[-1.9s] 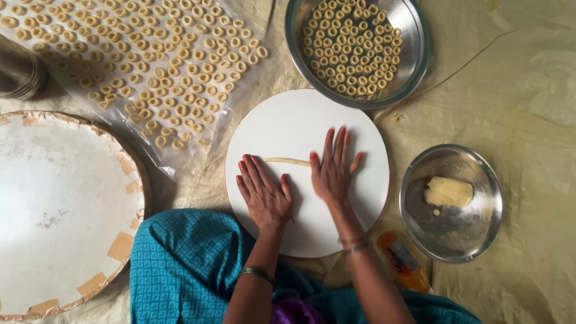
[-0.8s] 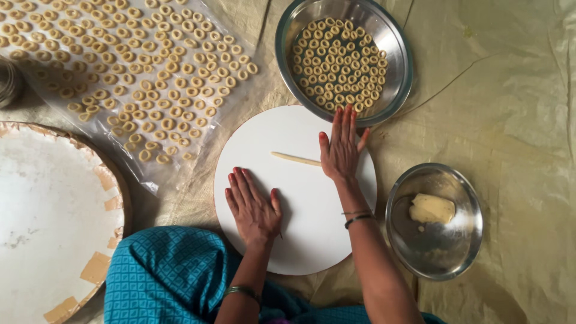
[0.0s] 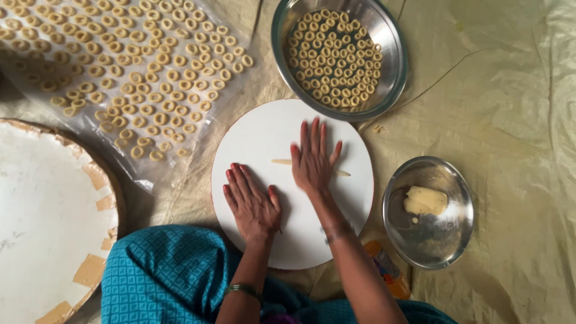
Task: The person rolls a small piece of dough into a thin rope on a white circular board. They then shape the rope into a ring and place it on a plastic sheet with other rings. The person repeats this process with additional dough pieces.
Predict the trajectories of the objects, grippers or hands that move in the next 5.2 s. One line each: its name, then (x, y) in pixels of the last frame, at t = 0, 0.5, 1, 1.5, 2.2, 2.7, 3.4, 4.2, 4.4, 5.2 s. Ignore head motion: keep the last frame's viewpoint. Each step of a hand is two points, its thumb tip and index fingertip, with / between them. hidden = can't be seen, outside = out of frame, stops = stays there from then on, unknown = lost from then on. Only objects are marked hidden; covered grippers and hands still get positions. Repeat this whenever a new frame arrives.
thin dough rope: (311, 166) (312, 185) (316, 161) (315, 188) (310, 164) (302, 199) (303, 171) (301, 170) (301, 176) (310, 178)
left hand: (272, 188)/(240, 168) (273, 189)/(242, 168) (269, 188)/(243, 168) (271, 190)/(245, 169) (237, 142)/(242, 132) (239, 130)/(248, 126) (243, 129)/(254, 124) (246, 131)/(255, 127) stops
right hand: (295, 146)/(309, 123) (290, 189)/(294, 162) (284, 127)/(294, 103) (280, 187)/(284, 161) (272, 135)/(280, 108) (263, 209)/(271, 182) (266, 144)/(275, 118) (281, 136)/(289, 110) (296, 148)/(307, 122) (305, 150)/(318, 125)

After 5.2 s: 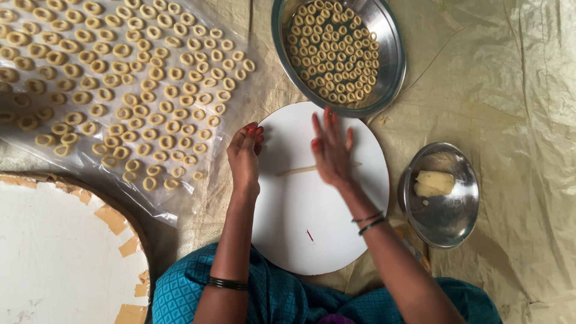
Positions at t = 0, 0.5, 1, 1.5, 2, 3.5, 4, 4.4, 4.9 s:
thin dough rope: (318, 167) (323, 198) (325, 174) (328, 183) (319, 166) (318, 190) (316, 160) (321, 192) (316, 164)
right hand: (311, 142)/(316, 114) (335, 195)/(341, 168) (337, 149)/(352, 127) (340, 167)/(349, 141) (277, 145)/(282, 116) (269, 195)/(271, 166) (290, 133)/(293, 104) (296, 201)/(299, 170) (287, 143)/(292, 114)

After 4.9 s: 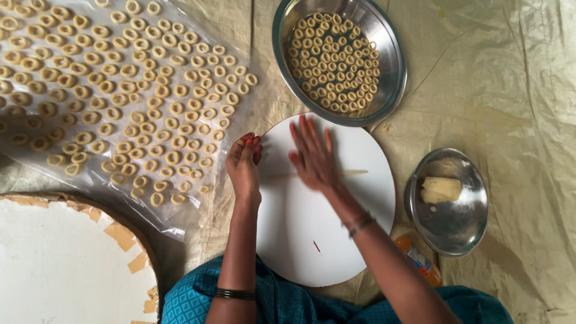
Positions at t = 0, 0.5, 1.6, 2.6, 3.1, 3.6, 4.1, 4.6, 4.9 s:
thin dough rope: (318, 173) (317, 189) (316, 176) (318, 178) (325, 215) (322, 175) (328, 201) (322, 176) (325, 192)
right hand: (289, 153)/(293, 124) (292, 182)/(297, 154) (328, 139)/(340, 114) (344, 138)/(352, 113) (344, 209)/(349, 180) (309, 139)/(318, 110) (297, 208)/(301, 178) (286, 160)/(290, 130) (279, 198)/(282, 167)

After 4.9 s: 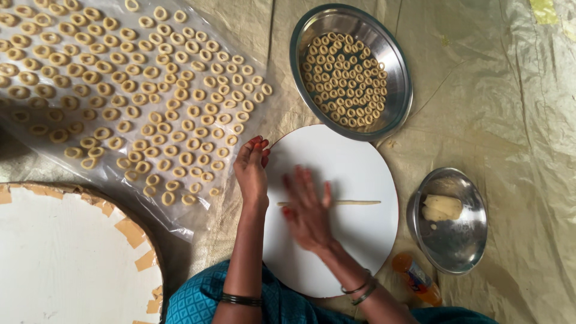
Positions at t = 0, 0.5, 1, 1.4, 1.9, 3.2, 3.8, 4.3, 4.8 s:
thin dough rope: (328, 202) (322, 184) (321, 198) (325, 187) (325, 188) (328, 189) (325, 216) (327, 213) (321, 227)
steel dish of dough rings: (351, 72) (351, 72) (351, 72) (351, 72) (351, 72) (351, 72) (351, 72) (347, 57) (342, 54)
left hand: (257, 146)/(263, 139) (243, 147)/(247, 140) (245, 147)/(248, 140) (247, 146)/(251, 138) (247, 146)/(251, 139) stops
right hand: (283, 206)/(287, 176) (265, 168)/(268, 136) (263, 190)/(266, 161) (294, 174)/(294, 147) (293, 177)/(297, 150) (323, 170)/(327, 139) (342, 182)/(358, 166) (359, 119)/(351, 118) (341, 213)/(350, 188)

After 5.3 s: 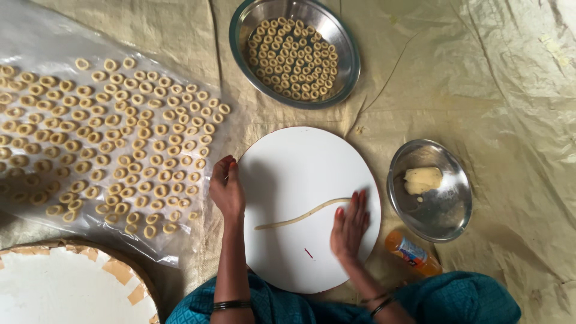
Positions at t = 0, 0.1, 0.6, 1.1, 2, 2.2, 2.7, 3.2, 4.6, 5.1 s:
thin dough rope: (310, 213) (308, 215) (316, 207) (332, 193) (332, 193) (332, 193) (332, 193) (332, 193) (303, 181) (294, 166)
left hand: (232, 165)/(230, 158) (232, 167)/(229, 160) (281, 208)/(277, 189) (295, 229)/(284, 212) (289, 235)/(279, 219) (291, 236)/(282, 221) (295, 234)/(287, 218) (285, 239)/(279, 224) (306, 196)/(288, 168) (300, 166)/(278, 142)
right hand: (338, 207)/(357, 188) (333, 213)/(354, 198) (336, 207)/(356, 195) (381, 169)/(380, 159) (355, 154)/(355, 142) (341, 145)/(340, 132) (334, 166)/(333, 152) (345, 183)/(345, 169) (319, 210)/(335, 194) (319, 201)/(333, 189)

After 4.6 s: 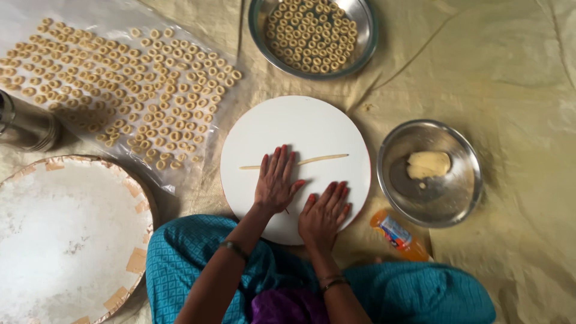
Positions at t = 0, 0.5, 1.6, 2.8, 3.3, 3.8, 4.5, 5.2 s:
thin dough rope: (294, 164) (294, 151) (290, 142) (292, 150) (293, 162) (294, 155) (291, 149) (292, 167)
left hand: (304, 181)/(291, 152) (306, 153)/(288, 128) (280, 128)/(260, 104) (279, 141)/(262, 113) (313, 158)/(296, 130) (314, 148)/(299, 120) (323, 151)/(302, 123) (331, 193)/(310, 161)
right hand: (313, 197)/(336, 185) (316, 188)/(336, 181) (317, 185)/(337, 175) (316, 184)/(337, 174) (316, 186)/(337, 177) (318, 186)/(338, 177) (364, 187)/(347, 182) (370, 178)/(351, 175)

